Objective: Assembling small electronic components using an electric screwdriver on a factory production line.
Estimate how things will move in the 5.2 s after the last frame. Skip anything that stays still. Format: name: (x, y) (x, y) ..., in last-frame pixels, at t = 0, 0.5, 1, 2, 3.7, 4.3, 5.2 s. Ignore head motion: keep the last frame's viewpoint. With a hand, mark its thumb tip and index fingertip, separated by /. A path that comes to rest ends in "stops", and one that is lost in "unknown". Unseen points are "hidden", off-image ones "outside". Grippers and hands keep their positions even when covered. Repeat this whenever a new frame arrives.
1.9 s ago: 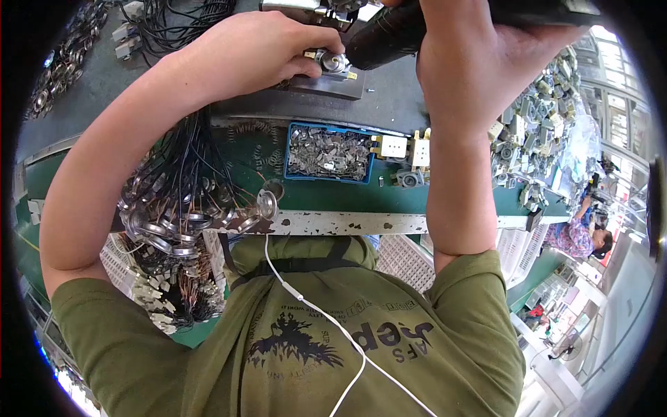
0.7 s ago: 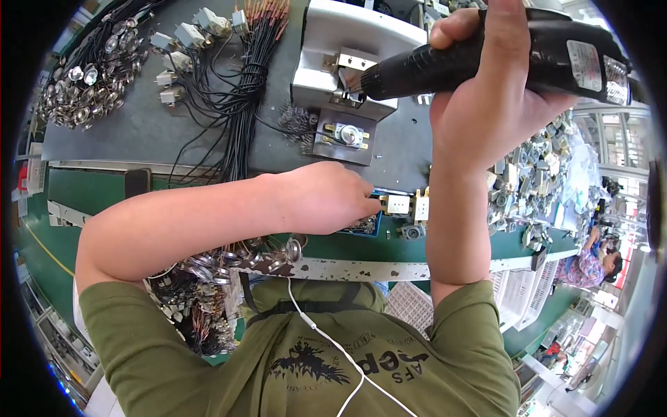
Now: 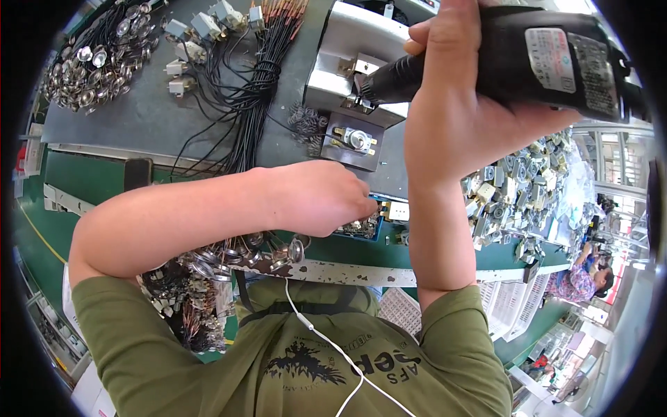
black electric screwdriver: (494, 63) (478, 93) (494, 61) (486, 105) (405, 77) (501, 94) (461, 79)
thermostat with metal disc and black lead: (356, 140) (356, 140) (356, 140) (362, 140) (355, 141) (361, 157) hidden
left hand: (335, 217)/(350, 210) (337, 149)/(342, 141) (326, 138)/(319, 128) (340, 148)/(337, 138) (332, 144)/(327, 124) (337, 157)/(358, 140) (248, 83)/(261, 57)
right hand: (428, 6)/(545, 20) (483, 16)/(513, 15) (463, 2)/(514, 12) (464, 37)/(485, 19) (326, 58)/(411, 1) (504, 32)/(542, 29) (490, 133)/(503, 119)

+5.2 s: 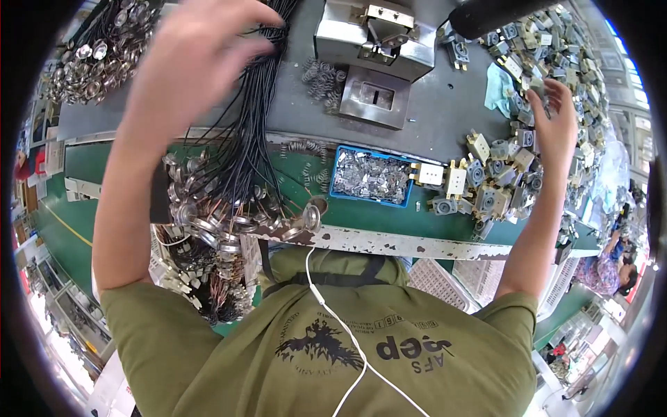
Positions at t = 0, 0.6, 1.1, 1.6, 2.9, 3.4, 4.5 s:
gray thermostat body with brass terminals: (540, 96) (407, 129) (400, 96) (368, 93) (382, 95) stops
round metal disc with black lead: hidden hidden hidden hidden (297, 221) (323, 203) hidden
left hand: (252, 43)/(263, 14) (278, 144)/(274, 148) (291, 130)/(284, 125) (277, 60)/(281, 48) (222, 146)/(242, 139) (215, 134)/(227, 128) (347, 82)/(370, 72)
right hand: (529, 96)/(542, 81) (406, 148)/(400, 112) (404, 116)/(404, 100) (371, 107)/(371, 87) (271, 147)/(279, 157) (281, 111)/(283, 120) (390, 158)/(375, 125)

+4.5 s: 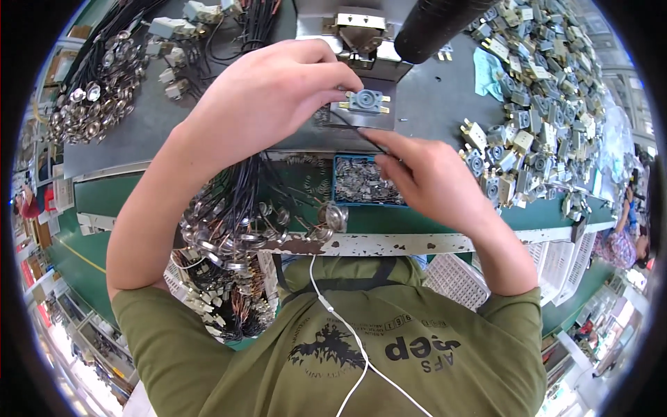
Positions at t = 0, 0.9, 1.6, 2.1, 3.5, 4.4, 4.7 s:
round metal disc with black lead: hidden (402, 188) (398, 134) (419, 98) (377, 135) (372, 101) (366, 100)
left hand: (329, 95)/(349, 82) (352, 107)/(358, 97) (318, 129)/(335, 116) (353, 136)/(347, 127) (349, 148)/(337, 129) (353, 110)/(373, 83) (349, 111)/(360, 90)
right hand: (385, 161)/(366, 131) (376, 196)/(364, 151) (399, 133)/(375, 110) (425, 105)/(416, 80) (380, 145)/(365, 121) (519, 109)/(530, 51) unknown

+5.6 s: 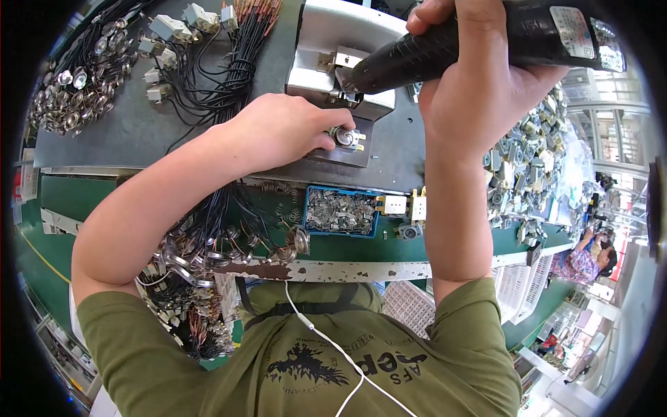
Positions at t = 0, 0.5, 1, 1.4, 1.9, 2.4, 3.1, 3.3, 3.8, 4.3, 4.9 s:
black electric screwdriver: (485, 42) (477, 40) (483, 58) (483, 87) (468, 84) (437, 91) (502, 89) (483, 55) (457, 18) (470, 76) (433, 69)
left hand: (328, 146)/(337, 128) (329, 145)/(339, 128) (327, 145)/(341, 129) (325, 145)/(340, 124) (324, 140)/(340, 121) (315, 140)/(333, 121) (347, 222)/(346, 219) (347, 221)/(356, 211) (333, 210)/(340, 202) (322, 143)/(320, 136) (313, 147)/(313, 140)
right hand: outside (533, 6)/outside outside (436, 40)/(446, 32) (406, 46)/(426, 41) (374, 58)/(417, 41) (528, 64)/(545, 61) outside outside (420, 26)/(492, 2) (385, 36)/(468, 5)

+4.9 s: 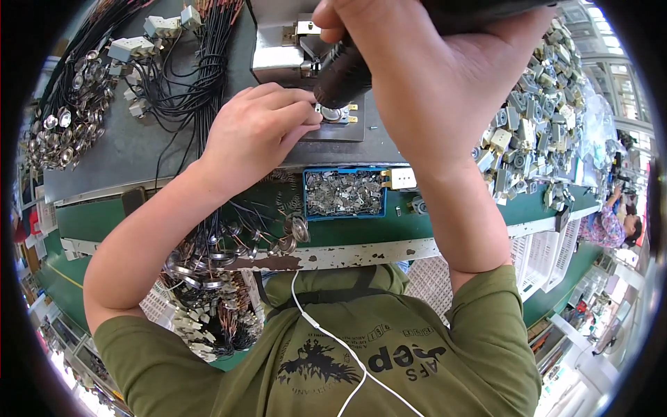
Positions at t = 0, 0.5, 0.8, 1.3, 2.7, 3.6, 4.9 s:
black electric screwdriver: (422, 19) (329, 65) (324, 63) (356, 33) (413, 24) stops
gray thermostat body with brass terminals: hidden hidden hidden hidden (439, 123) (371, 121) (340, 111)
left hand: (304, 127)/(302, 120) (307, 127)/(305, 120) (310, 126)/(303, 115) (318, 113)/(303, 96) (248, 120)/(248, 103) (273, 201)/(273, 197) (211, 85)/(220, 72)
right hand: outside outside (227, 8)/outside (205, 37)/outside (455, 120)/(438, 85) (394, 111)/(365, 85) (347, 126)/(335, 102)

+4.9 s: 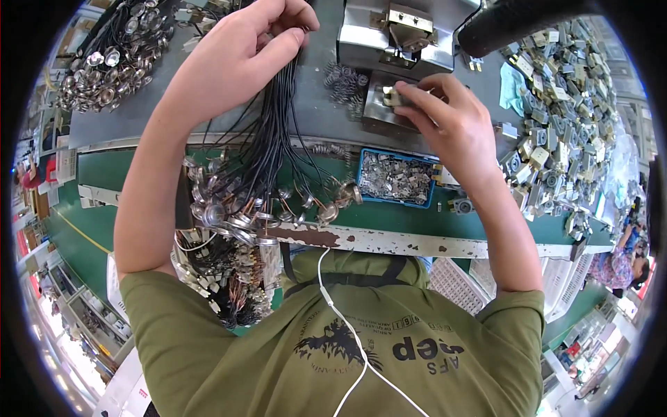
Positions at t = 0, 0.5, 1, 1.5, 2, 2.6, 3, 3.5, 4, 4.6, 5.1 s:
round metal disc with black lead: hidden hidden hidden (424, 171) (424, 172) (446, 121) (428, 113) (450, 92) (422, 122) (394, 151) (395, 94)
left hand: (293, 45)/(302, 36) (272, 119)/(289, 118) (292, 112)/(318, 97) (381, 97)/(397, 89) (383, 106)/(397, 95) (369, 113)/(378, 100) (366, 101)/(369, 87) (383, 110)/(380, 102) (374, 120)/(360, 110) (371, 153)/(396, 136) (379, 101)/(390, 82)
right hand: (407, 114)/(401, 89) (321, 166)/(326, 151) (395, 175)/(380, 136) (391, 184)/(376, 159) (390, 191)/(371, 160) (433, 136)/(438, 95) (433, 112)/(413, 86) (467, 97)/(447, 69) (411, 143)/(417, 99) (416, 131)/(426, 84) unknown

